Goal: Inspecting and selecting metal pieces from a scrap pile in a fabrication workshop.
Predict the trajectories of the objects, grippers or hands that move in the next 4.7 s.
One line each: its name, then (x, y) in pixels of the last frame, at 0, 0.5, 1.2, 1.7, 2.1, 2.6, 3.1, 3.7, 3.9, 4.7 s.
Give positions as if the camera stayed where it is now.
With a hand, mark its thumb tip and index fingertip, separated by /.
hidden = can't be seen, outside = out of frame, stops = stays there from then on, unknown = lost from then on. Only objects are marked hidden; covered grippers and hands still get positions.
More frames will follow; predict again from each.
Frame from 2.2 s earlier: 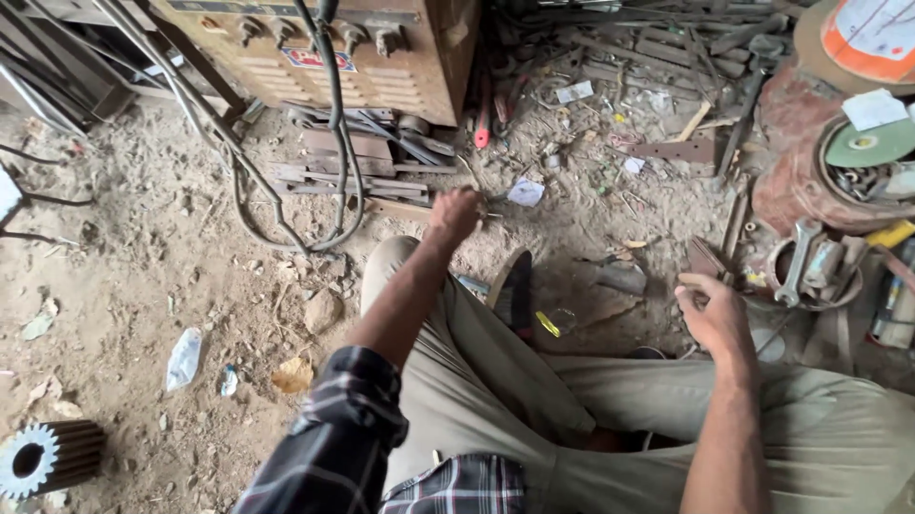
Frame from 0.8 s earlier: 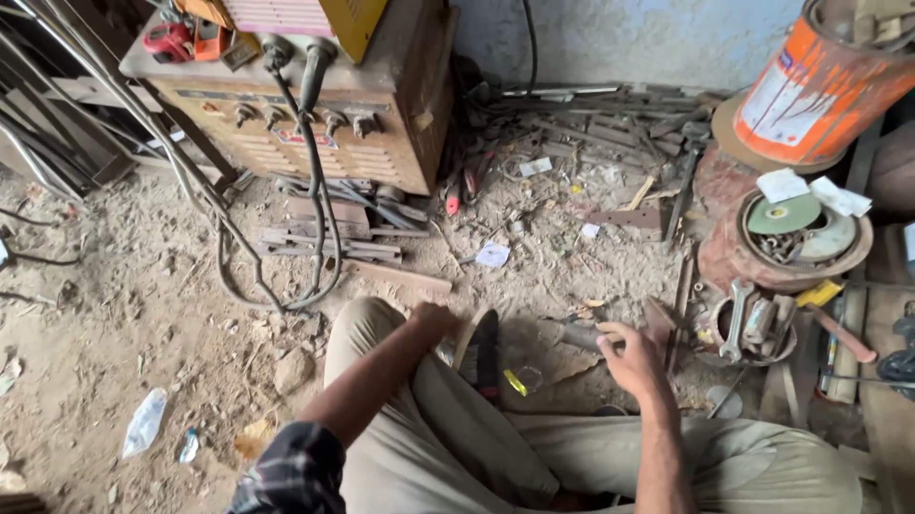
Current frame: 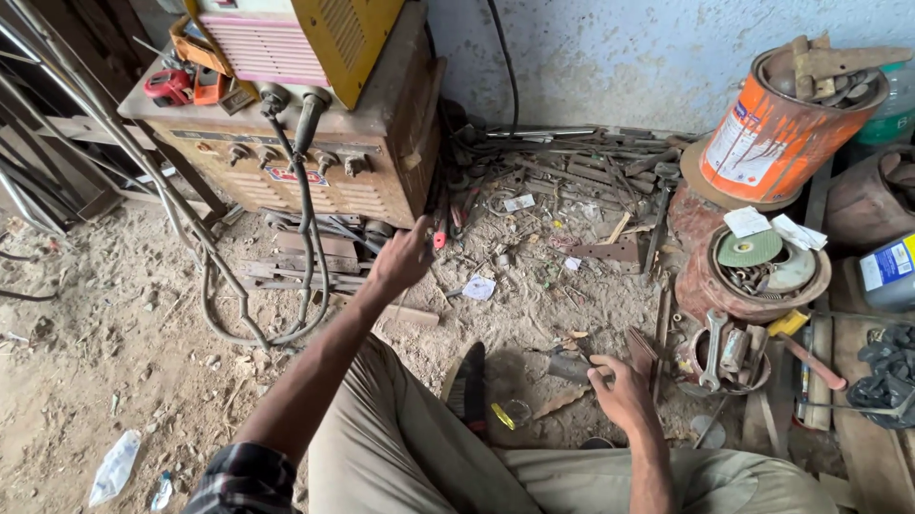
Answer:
dark rectangular metal block: (569, 368) (569, 368) (570, 353) (562, 363) (555, 371) (548, 377) (585, 300) stops
left hand: (425, 244)/(428, 235) (444, 216)/(454, 203) (515, 366)/(523, 345) (501, 335)/(505, 334) (509, 352)/(518, 344) (515, 361)/(513, 343) (534, 305)/(520, 254) (541, 279)/(539, 246) (544, 274)/(540, 239) (541, 269)/(538, 236)
right hand: (591, 371)/(594, 357) (588, 366)/(592, 352) (571, 367)/(578, 344) (541, 364)/(550, 352) (541, 363)/(542, 360) (533, 371)/(538, 361) (603, 347)/(622, 335) (610, 208)/(616, 192) (605, 172)/(616, 144) (600, 156)/(613, 145)

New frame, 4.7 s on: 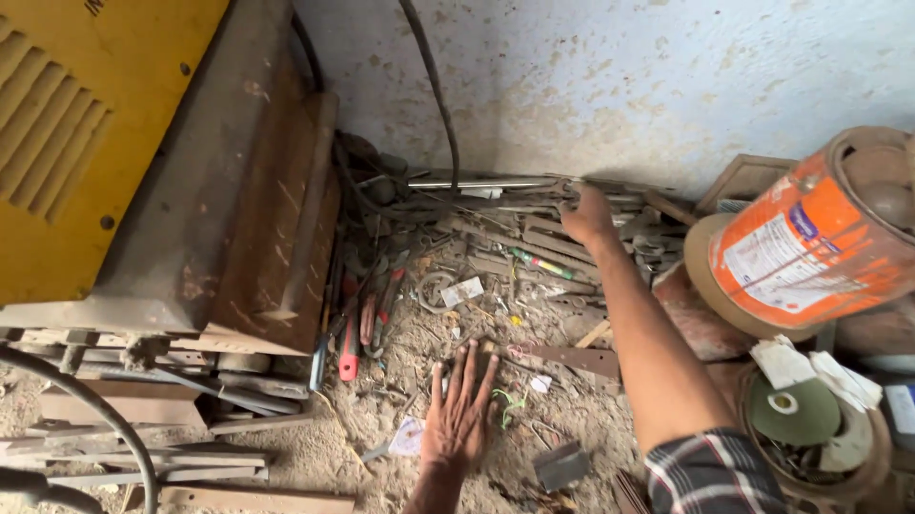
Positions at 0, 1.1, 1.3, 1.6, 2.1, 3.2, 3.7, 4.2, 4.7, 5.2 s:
long thin metal piece: hidden hidden hidden hidden hidden (607, 480) outside outside outside outside
left hand: (500, 399)/(492, 352) (498, 398)/(491, 352) (506, 401)/(498, 351) (506, 400)/(497, 351) (502, 393)/(494, 346) (510, 395)/(501, 347) (508, 480)/(505, 445) (484, 505)/(520, 512) outside outside
right hand: (560, 204)/(574, 186) (610, 170)/(618, 165) (622, 207)/(631, 202) (621, 198)/(628, 203) (564, 190)/(582, 201) (619, 449)/(614, 456) outside outside outside outside

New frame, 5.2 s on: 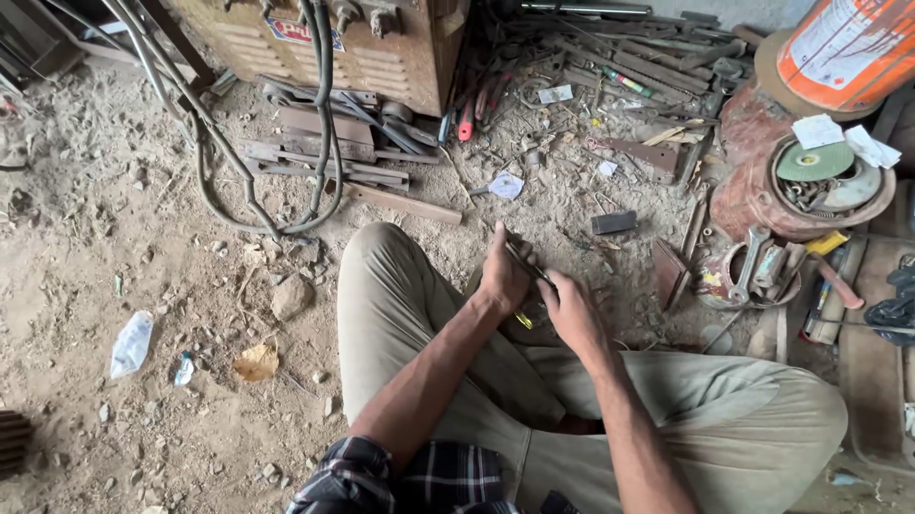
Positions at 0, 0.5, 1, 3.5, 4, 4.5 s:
long thin metal piece: (529, 267) (540, 242) (538, 248) hidden hidden hidden
left hand: (495, 223)/(516, 241) (539, 248)/(554, 247) (543, 249)/(546, 241) (510, 224)/(532, 252) (516, 217)/(539, 244) (552, 272)/(557, 242)
right hand: (538, 281)/(543, 275) (557, 271)/(547, 281) (568, 266)/(554, 263) unknown

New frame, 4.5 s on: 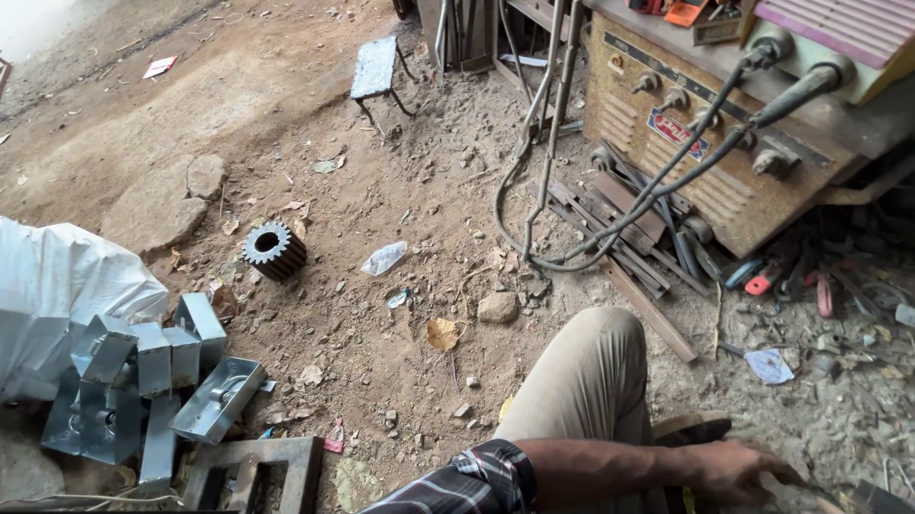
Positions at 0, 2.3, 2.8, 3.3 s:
dark rectangular metal block: (879, 500) hidden hidden outside
left hand: (774, 503)/(803, 479) outside outside outside

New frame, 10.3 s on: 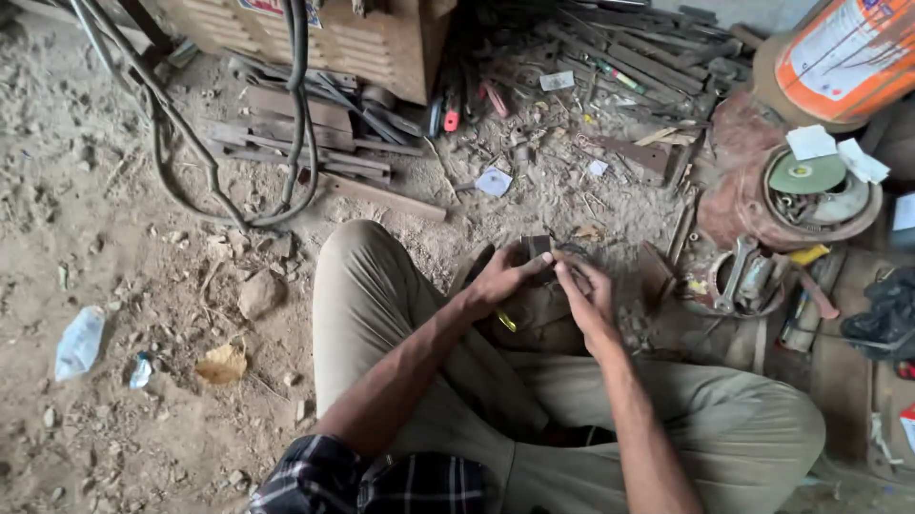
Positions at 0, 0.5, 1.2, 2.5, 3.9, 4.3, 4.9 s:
dark rectangular metal block: (538, 251) (531, 251) (547, 249) (517, 258) (550, 255) (544, 254) (553, 278)
left hand: (549, 260)/(548, 252) (538, 255)/(546, 255) (536, 255)/(536, 252) (524, 261)/(512, 249) (547, 262)/(536, 247) (542, 245)/(536, 264) (547, 300)/(541, 276)
right hand: (560, 270)/(561, 254) (533, 281)/(532, 268) (571, 235)/(568, 220) (587, 248)/(575, 236) (586, 237)/(575, 212) (574, 254)/(583, 257) (562, 263)/(566, 242)

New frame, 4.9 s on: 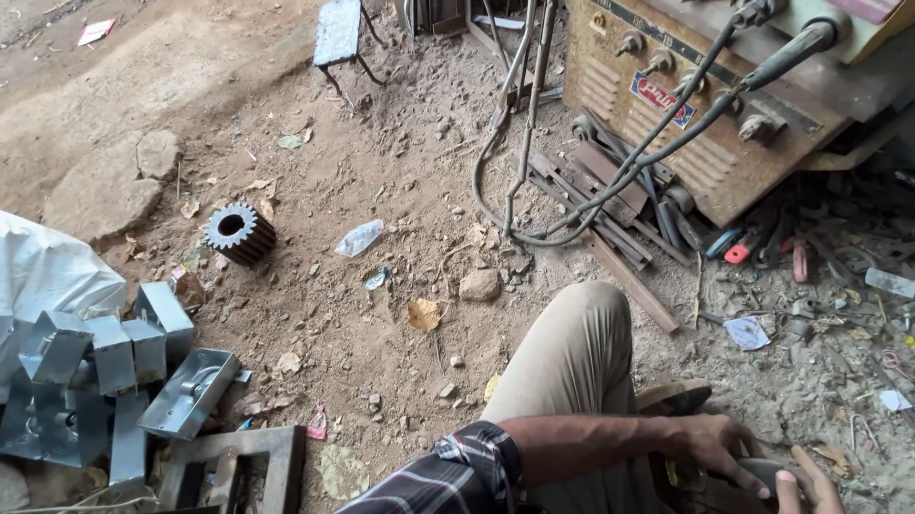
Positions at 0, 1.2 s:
left hand: (755, 491)/(751, 462) (772, 458)/(753, 430)
right hand: (784, 469)/(800, 452) (771, 487)/(776, 474)

